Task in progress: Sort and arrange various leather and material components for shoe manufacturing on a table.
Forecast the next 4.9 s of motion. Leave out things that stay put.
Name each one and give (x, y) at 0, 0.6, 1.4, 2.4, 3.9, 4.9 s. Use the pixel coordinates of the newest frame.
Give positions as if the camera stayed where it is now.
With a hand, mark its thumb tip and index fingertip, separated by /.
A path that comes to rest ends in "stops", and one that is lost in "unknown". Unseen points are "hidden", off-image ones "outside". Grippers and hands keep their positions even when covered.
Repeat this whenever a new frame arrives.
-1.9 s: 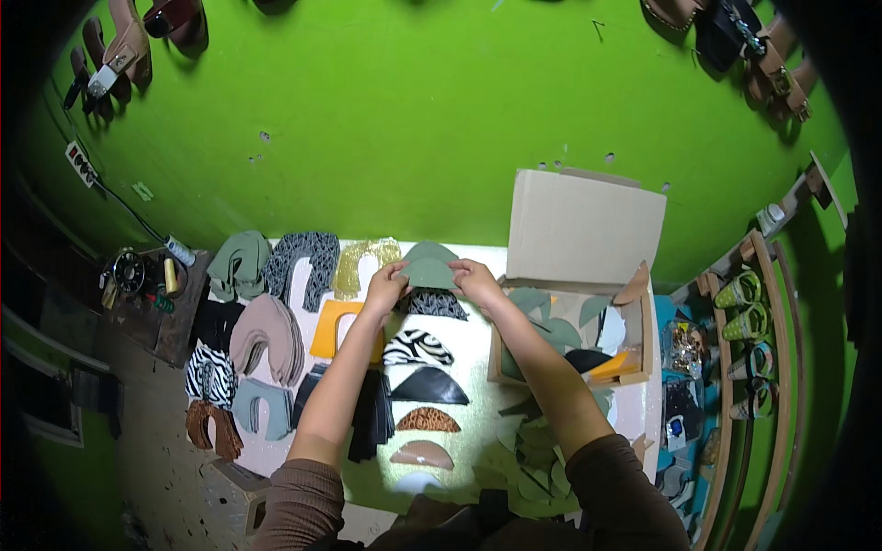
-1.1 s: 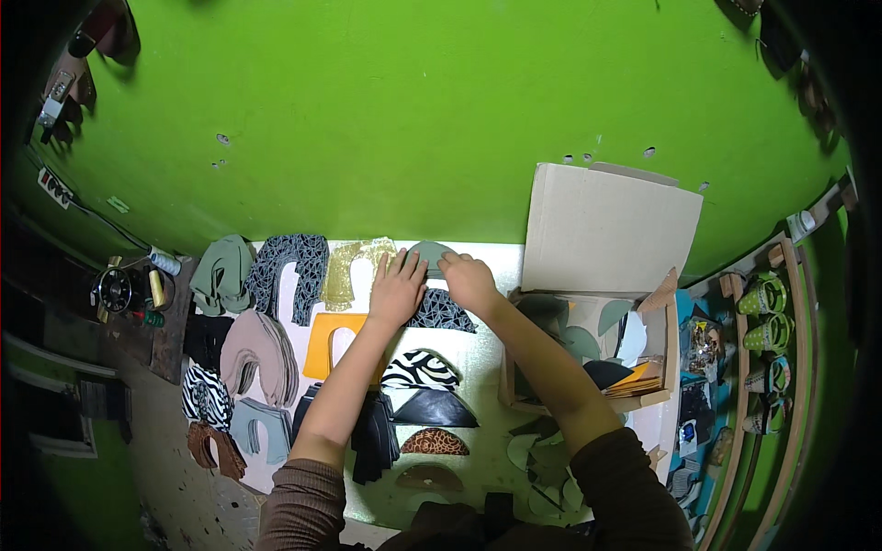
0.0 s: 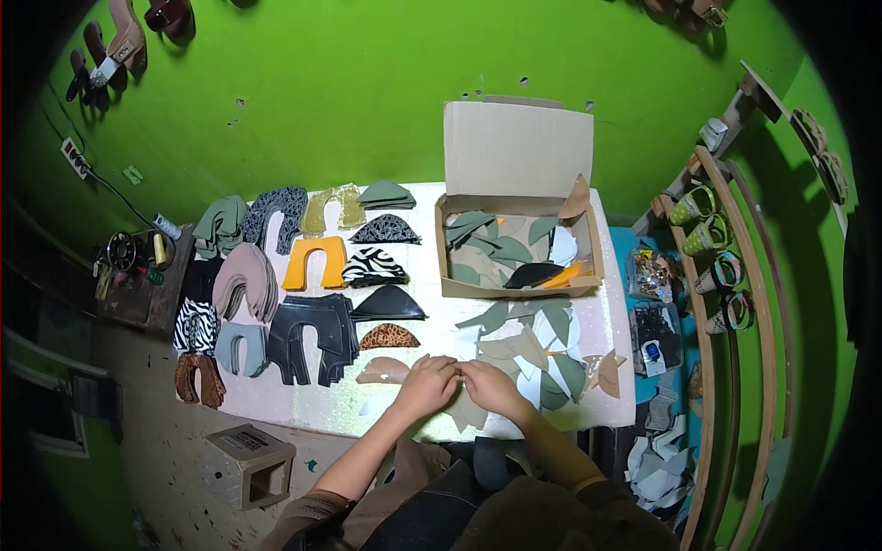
white half-moon leather piece: hidden hidden hidden (506, 383) (386, 403) (386, 403)
left hand: (454, 378)/(455, 369) (502, 383)/(505, 362) (489, 361)/(491, 350) (489, 376)/(489, 369) (382, 417)/(387, 402) (498, 372)/(502, 359)
right hand: (466, 376)/(457, 366) (537, 368)/(528, 357) (548, 330)/(536, 323) (512, 377)/(505, 354) (404, 411)/(398, 398) (511, 361)/(522, 345)

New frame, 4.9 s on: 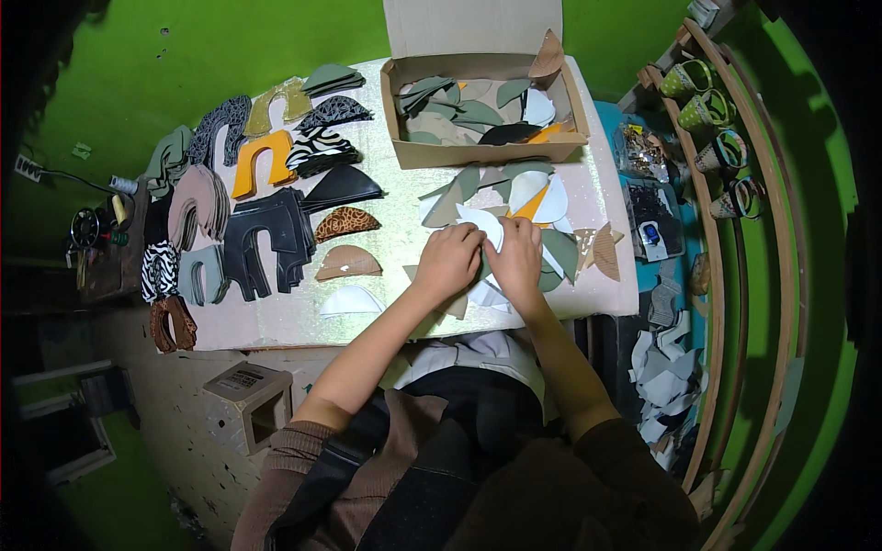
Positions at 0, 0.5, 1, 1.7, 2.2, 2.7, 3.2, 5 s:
white half-moon leather piece: (482, 223) (479, 232) (425, 270) (353, 295) (356, 293) (356, 293) (335, 298) hidden
white half-moon leather piece: hidden hidden hidden (438, 261) (438, 261) (438, 261) (431, 256) (355, 287)
left hand: (476, 251)/(479, 237) (459, 242)/(455, 214) (394, 266)/(395, 262) (341, 294)/(340, 285) (352, 314)/(348, 283) (351, 306)/(349, 284) (404, 275)/(407, 258) (350, 291)/(345, 292)
right hand: (490, 239)/(501, 220) (484, 235)/(486, 224) (436, 253)/(438, 247) (368, 300)/(374, 281) (374, 310)/(373, 276) (377, 303)/(376, 280) (446, 267)/(450, 253) (382, 279)/(385, 267)

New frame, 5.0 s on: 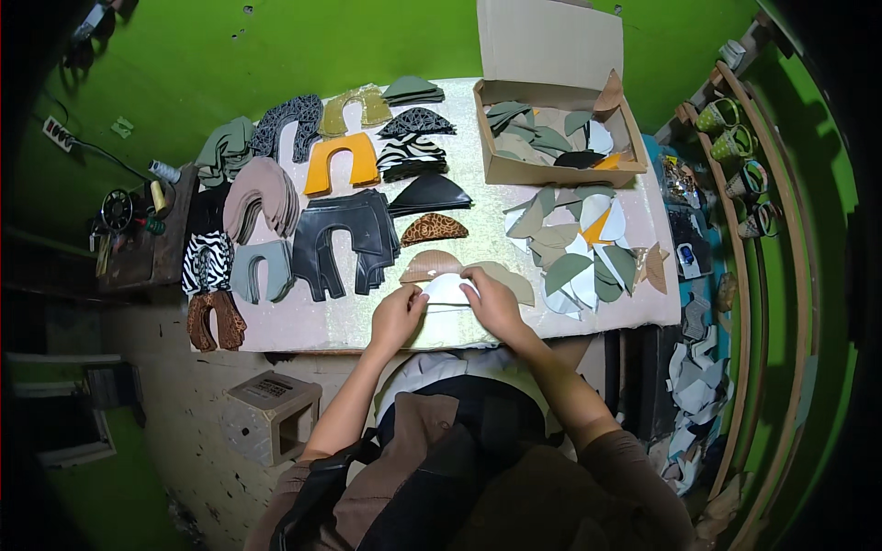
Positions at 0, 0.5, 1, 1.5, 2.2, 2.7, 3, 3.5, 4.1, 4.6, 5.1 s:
white half-moon leather piece: (446, 289) (424, 297) (432, 296) (455, 296) (455, 296) (455, 296) (455, 296) (455, 296) (455, 296) hidden hidden
white half-moon leather piece: hidden hidden hidden hidden hidden (561, 286) (561, 286) (565, 276) (509, 287) (439, 297) (443, 296)
left hand: (430, 296)/(421, 297) (417, 313)/(405, 303) (429, 315)/(423, 289) (450, 308)/(449, 294) (556, 292)/(559, 259) (545, 269)/(545, 238) (549, 276)/(547, 248) (559, 272)/(560, 276) (504, 298)/(496, 285) (420, 306)/(417, 291) (430, 311)/(423, 285)
right hand: (464, 285)/(467, 274) (449, 301)/(452, 292) (448, 314)/(448, 289) (469, 308)/(466, 295) (577, 276)/(574, 262) (579, 295)/(574, 281) (583, 302)/(575, 294) (579, 281)/(577, 271) (530, 289)/(528, 280) (463, 304)/(464, 288) (462, 302)/(467, 282)

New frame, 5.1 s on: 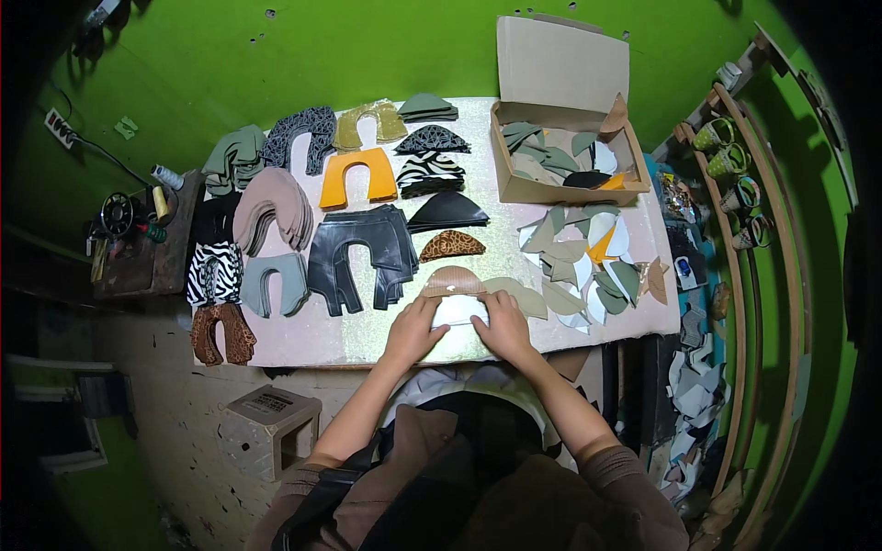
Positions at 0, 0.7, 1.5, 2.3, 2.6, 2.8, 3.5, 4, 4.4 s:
white half-moon leather piece: hidden (582, 270) (582, 270) (588, 257) (588, 279) (582, 290) (529, 297) (456, 314) (455, 317)
left hand: (445, 327)/(438, 301) (444, 336)/(441, 306) (486, 319)/(487, 302) (567, 290)/(563, 279) (560, 272)/(570, 284) (565, 277)/(568, 284) (509, 307)/(502, 303) (437, 327)/(427, 324) (444, 341)/(433, 309)
right hand: (476, 317)/(481, 298) (467, 333)/(472, 305) (502, 320)/(500, 308) (591, 263)/(589, 258) (599, 282)/(594, 278) (602, 292)/(596, 288) (541, 301)/(538, 294) (475, 319)/(475, 302) (471, 331)/(471, 301)

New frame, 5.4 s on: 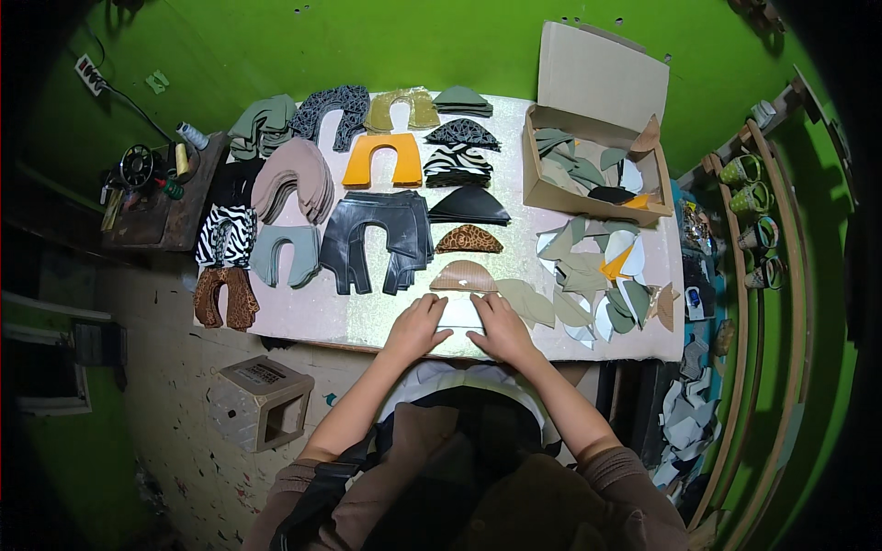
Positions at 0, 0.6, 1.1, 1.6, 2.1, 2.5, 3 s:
white half-moon leather piece: (619, 245) (619, 245) (619, 245) (619, 245) (619, 245) (618, 242) (606, 263)
left hand: (448, 330)/(444, 303) (444, 331)/(442, 305) (467, 338)/(466, 314) (572, 299)/(577, 282) (609, 280)/(606, 272) (615, 266)/(614, 244) (590, 254)/(583, 250)
right hand: (473, 332)/(475, 297) (476, 333)/(476, 308) (482, 331)/(481, 316) (604, 282)/(605, 270) (621, 261)/(628, 250) (621, 251)/(621, 246) (609, 258)/(609, 244)

